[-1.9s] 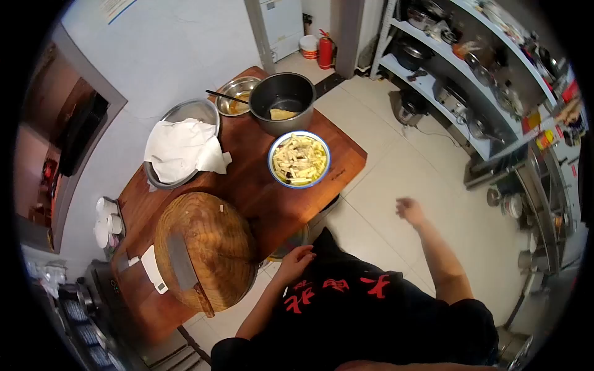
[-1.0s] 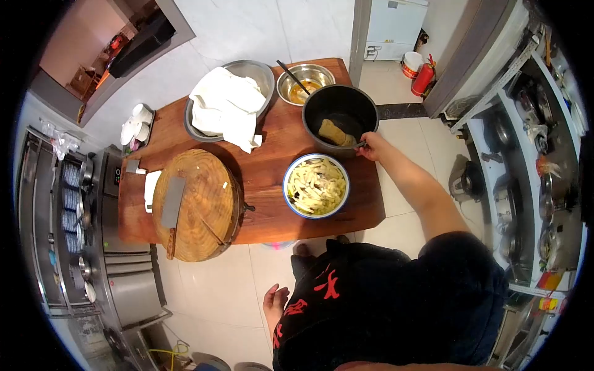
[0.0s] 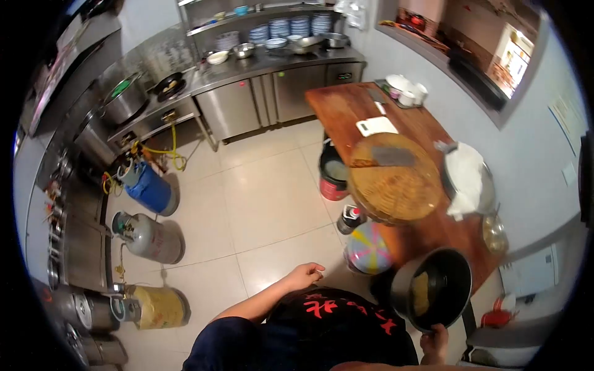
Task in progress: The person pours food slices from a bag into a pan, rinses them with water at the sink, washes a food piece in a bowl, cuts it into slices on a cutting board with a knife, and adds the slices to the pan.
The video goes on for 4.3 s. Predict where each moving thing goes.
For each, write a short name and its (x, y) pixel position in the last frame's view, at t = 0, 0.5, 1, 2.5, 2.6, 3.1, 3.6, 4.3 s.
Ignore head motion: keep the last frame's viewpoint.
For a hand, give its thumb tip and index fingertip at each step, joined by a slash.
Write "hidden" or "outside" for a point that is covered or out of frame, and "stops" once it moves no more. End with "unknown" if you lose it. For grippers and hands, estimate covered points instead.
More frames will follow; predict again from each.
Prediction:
dark round inner pot: (432, 289) (310, 165) (247, 98) (213, 62) stops
yellow spongy food block: (421, 292) (305, 183) (251, 110) (217, 69) stops
blue long-nosed lighter: hidden hidden hidden (209, 17) (209, 17) (207, 19) (205, 23) (181, 69)
left hand: (319, 275)/(323, 270) (231, 221)/(233, 219) (222, 230)/(224, 234) (192, 103)/(192, 107) (192, 100)/(192, 104) (185, 95)/(186, 98) (178, 106)/(179, 108) (162, 123)/(164, 126)
right hand: (434, 325)/(433, 323) (332, 189)/(332, 187) (264, 102)/(264, 103) (215, 27)/(218, 26) (212, 19)/(213, 17) (208, 22)/(210, 20) (208, 29)/(210, 24) (188, 70)/(186, 70)

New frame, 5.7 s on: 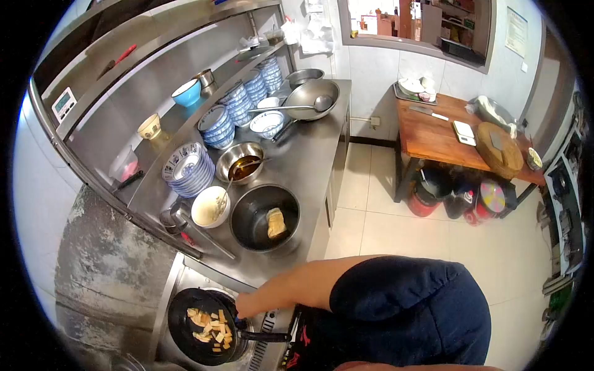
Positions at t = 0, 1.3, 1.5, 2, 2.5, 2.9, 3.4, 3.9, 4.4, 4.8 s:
yellow spongy food block: (276, 223) (276, 223) (276, 223) (264, 229) (274, 224) (272, 225) (269, 227) (273, 230) (266, 244) (266, 243)
blue long-nosed lighter: (239, 322) (158, 148) (162, 143) stops
left hand: (270, 341)/(278, 345) (331, 360)/(336, 361) (338, 349)/(345, 348) (340, 333)/(344, 334) (335, 326)/(343, 329) (342, 324)/(350, 326) (344, 306)/(351, 306) (342, 304)/(349, 305) (351, 303)/(353, 306) (349, 301)/(352, 302)
right hand: (249, 313)/(247, 312) (158, 166)/(155, 161) (216, 213)/(204, 216) (267, 229)/(258, 227) (267, 226)/(249, 223) (272, 237)/(262, 234) (261, 221)/(247, 227) (272, 228)/(258, 233) (266, 243)/(261, 240) (269, 243)/(266, 241)

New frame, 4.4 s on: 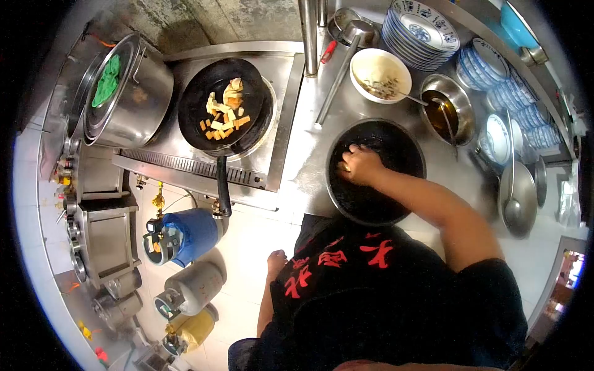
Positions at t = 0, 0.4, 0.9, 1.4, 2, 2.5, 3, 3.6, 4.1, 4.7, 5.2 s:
yellow spongy food block: (343, 167) (345, 168) (346, 169) (363, 174) (366, 175) (397, 191) (400, 182) (394, 181) (400, 180) (401, 174) (398, 174)
left hand: (285, 253)/(283, 252) (285, 253)/(286, 253) (282, 250)/(282, 251) (275, 252)/(277, 258) (270, 245)/(271, 243) (346, 211)/(328, 168) (389, 198)/(385, 164) (386, 198)/(376, 169) (386, 192)/(379, 163) stops
right hand: (343, 172)/(347, 163) (345, 173)/(347, 166) (349, 174)/(346, 155) (352, 176)/(353, 140) (367, 177)/(367, 150) (398, 206)/(402, 150) (394, 189)/(403, 156) (399, 172)/(398, 161) (391, 188)/(408, 149) (395, 188)/(413, 146) (400, 180)/(415, 148)

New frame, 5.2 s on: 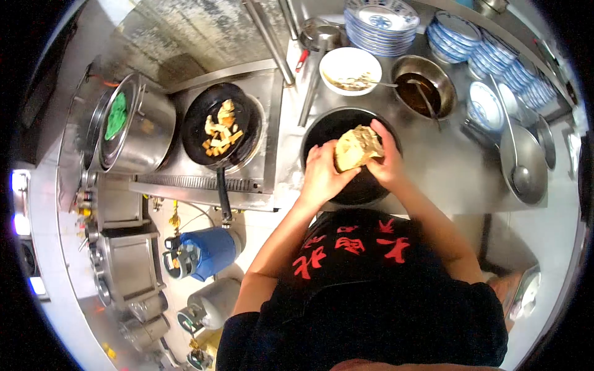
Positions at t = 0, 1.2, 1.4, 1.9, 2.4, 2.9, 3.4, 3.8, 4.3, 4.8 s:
yellow spongy food block: (357, 148) (348, 151) (360, 151) (364, 148) (362, 150) (358, 154) (356, 148) (358, 152) (349, 145) (476, 233)
left hand: (356, 169)/(338, 143) (361, 169)/(350, 141) (359, 168)/(347, 140) (360, 159)/(349, 135) (356, 147)/(353, 136) (363, 154)/(360, 143) (365, 157)/(367, 146) (366, 155)/(354, 141) (345, 156)/(331, 129) (465, 238)/(472, 212)
right hand: (369, 157)/(376, 123) (358, 164)/(372, 130) (360, 163)/(375, 123) (377, 122)/(363, 119) (377, 123)/(363, 131) (359, 133)/(357, 136) (358, 143)/(357, 138) (365, 133)/(359, 133) (376, 162)/(381, 143) (465, 296)/(472, 289)

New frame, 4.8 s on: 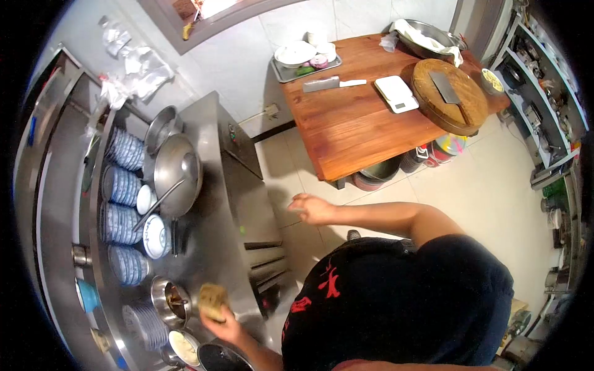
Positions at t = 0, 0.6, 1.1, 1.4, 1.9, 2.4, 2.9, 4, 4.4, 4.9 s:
yellow spongy food block: (213, 302) (327, 129) (340, 116) (340, 116) (345, 116) (341, 112) (345, 112) (342, 120) (342, 120) (333, 119)
white-handled cleaver: (329, 84) (329, 84) (329, 84) (330, 88) (371, 100) (353, 105) (345, 104) (338, 109) (335, 108) (353, 121)
left hand: (222, 306)/(203, 309) (323, 120)/(325, 126) (321, 131)/(314, 127) (322, 118)/(319, 101) (342, 111)/(337, 111) (338, 112)/(332, 103) (343, 114)/(341, 105) (343, 117)/(342, 107) (345, 118)/(340, 104) (337, 114)/(326, 105)
right hand: (300, 217)/(290, 211) (362, 140)/(359, 135) (352, 83)/(344, 74) (350, 89)/(339, 84) (384, 105)/(384, 100) (371, 113)/(370, 108) (367, 111)/(364, 105) (348, 113)/(353, 113) (355, 114)/(356, 114) (370, 128)/(370, 129)

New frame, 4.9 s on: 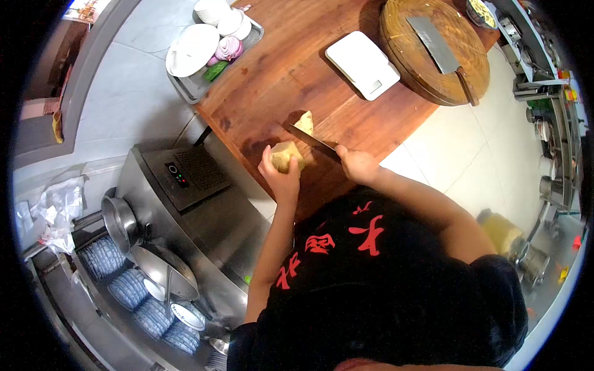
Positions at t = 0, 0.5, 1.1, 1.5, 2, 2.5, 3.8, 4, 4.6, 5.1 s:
yellow spongy food block: (287, 157) (299, 155) (302, 154) (300, 158) (305, 157) (305, 157) (305, 157) (305, 157) (303, 161) (300, 161)
white-handled cleaver: (314, 140) (314, 144) (306, 144) (296, 162) (303, 163) (303, 157) (309, 150) (309, 148) (319, 140) (306, 156)
thick yellow food slice: hidden hidden hidden hidden hidden hidden (311, 146) (309, 142) (323, 135) (320, 136)
left hand: (290, 159)/(269, 148) (300, 166)/(284, 143) (306, 168)/(286, 160) (286, 168)/(275, 161) (297, 171)/(293, 152) (296, 152)/(295, 147) (308, 136)/(305, 108) (304, 148)/(289, 119) (303, 166)/(294, 158) (305, 172)/(299, 159)
right hand: (344, 159)/(343, 155) (345, 162)/(343, 156) (343, 169)/(342, 161) (337, 180)/(332, 172) (331, 183)/(331, 173) (325, 173)/(326, 168) (325, 164)/(323, 156) (334, 162)/(331, 154) (350, 167)/(346, 156) (345, 176)/(342, 168)

